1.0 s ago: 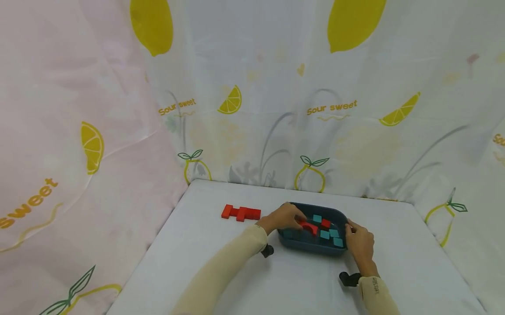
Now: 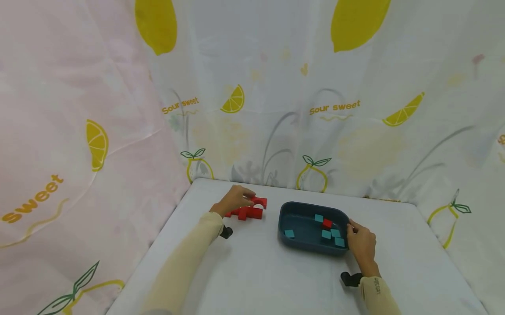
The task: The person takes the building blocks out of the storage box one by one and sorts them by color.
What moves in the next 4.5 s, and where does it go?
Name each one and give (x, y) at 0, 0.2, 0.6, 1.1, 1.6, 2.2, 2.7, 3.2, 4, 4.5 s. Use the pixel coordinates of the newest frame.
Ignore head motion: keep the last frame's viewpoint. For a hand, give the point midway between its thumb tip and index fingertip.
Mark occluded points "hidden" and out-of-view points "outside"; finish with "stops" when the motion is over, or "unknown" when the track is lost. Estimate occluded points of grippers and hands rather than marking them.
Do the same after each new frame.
red arch block: (259, 202) (247, 201) (228, 199) (214, 205) (217, 206) stops
left hand: (250, 201) (238, 199) (219, 198) (207, 203) (209, 205) (217, 200) (234, 197) (275, 201) (324, 219) (324, 230)

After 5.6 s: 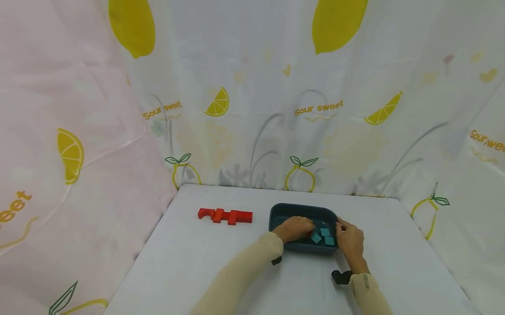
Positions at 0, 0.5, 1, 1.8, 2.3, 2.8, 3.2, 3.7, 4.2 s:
red cube block: hidden (308, 230) (304, 223) (272, 201) (239, 197) (213, 199) (200, 203) (194, 206) (195, 211)
left hand: (306, 235) (306, 232) (300, 223) (268, 202) (234, 199) (208, 200) (193, 205) (188, 207) (189, 211)

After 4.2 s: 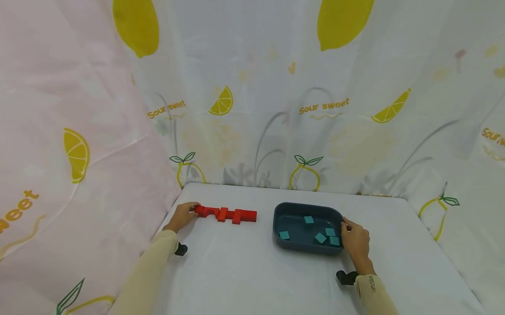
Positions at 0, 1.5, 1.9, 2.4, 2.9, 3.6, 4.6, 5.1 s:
teal cube block: (284, 235) (284, 235) (284, 235) hidden hidden (288, 231) (264, 212) (254, 224)
left hand: (194, 210) (245, 201) (279, 211) (289, 238) (285, 237) (286, 236) (260, 212) (249, 223)

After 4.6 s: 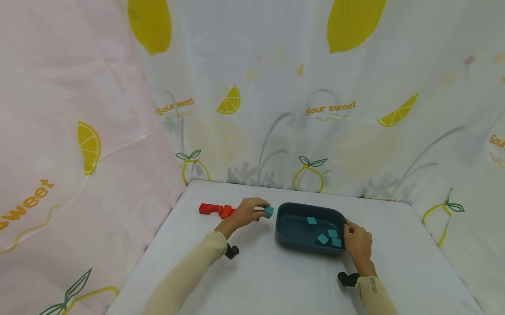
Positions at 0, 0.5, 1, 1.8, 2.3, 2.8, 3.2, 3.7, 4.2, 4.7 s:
teal cube block: (268, 211) (258, 222) (254, 235) (252, 241) stops
left hand: (264, 211) (253, 221) (250, 234) (248, 241) (249, 240) (263, 227) (284, 223) (309, 231) (322, 240) (320, 243)

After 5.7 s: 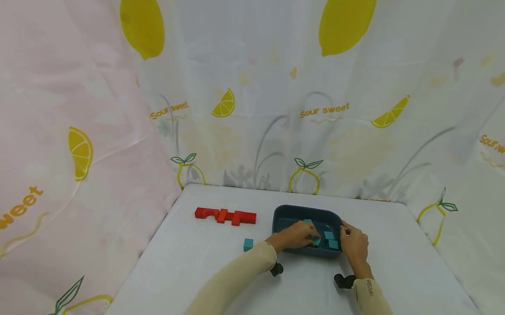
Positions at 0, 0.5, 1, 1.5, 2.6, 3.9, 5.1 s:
teal cube block: (316, 241) (302, 227) (275, 220) (250, 227) (240, 242) stops
left hand: (314, 243) (299, 229) (272, 222) (247, 227) (237, 242) (248, 230) (304, 218)

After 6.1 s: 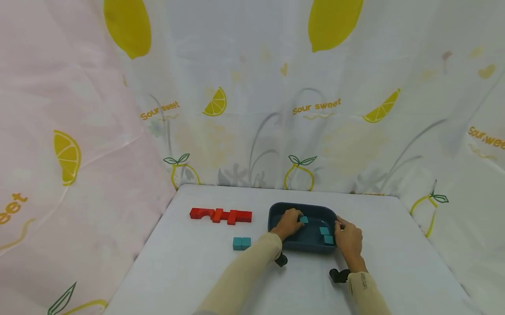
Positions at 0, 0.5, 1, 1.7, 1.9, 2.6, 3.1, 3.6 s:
teal cube block: (304, 220) (303, 217) (292, 208) (255, 208) (248, 211) (228, 229) (229, 240) (229, 242)
left hand: (300, 221) (299, 218) (289, 208) (252, 207) (244, 211) (224, 228) (224, 239) (224, 241)

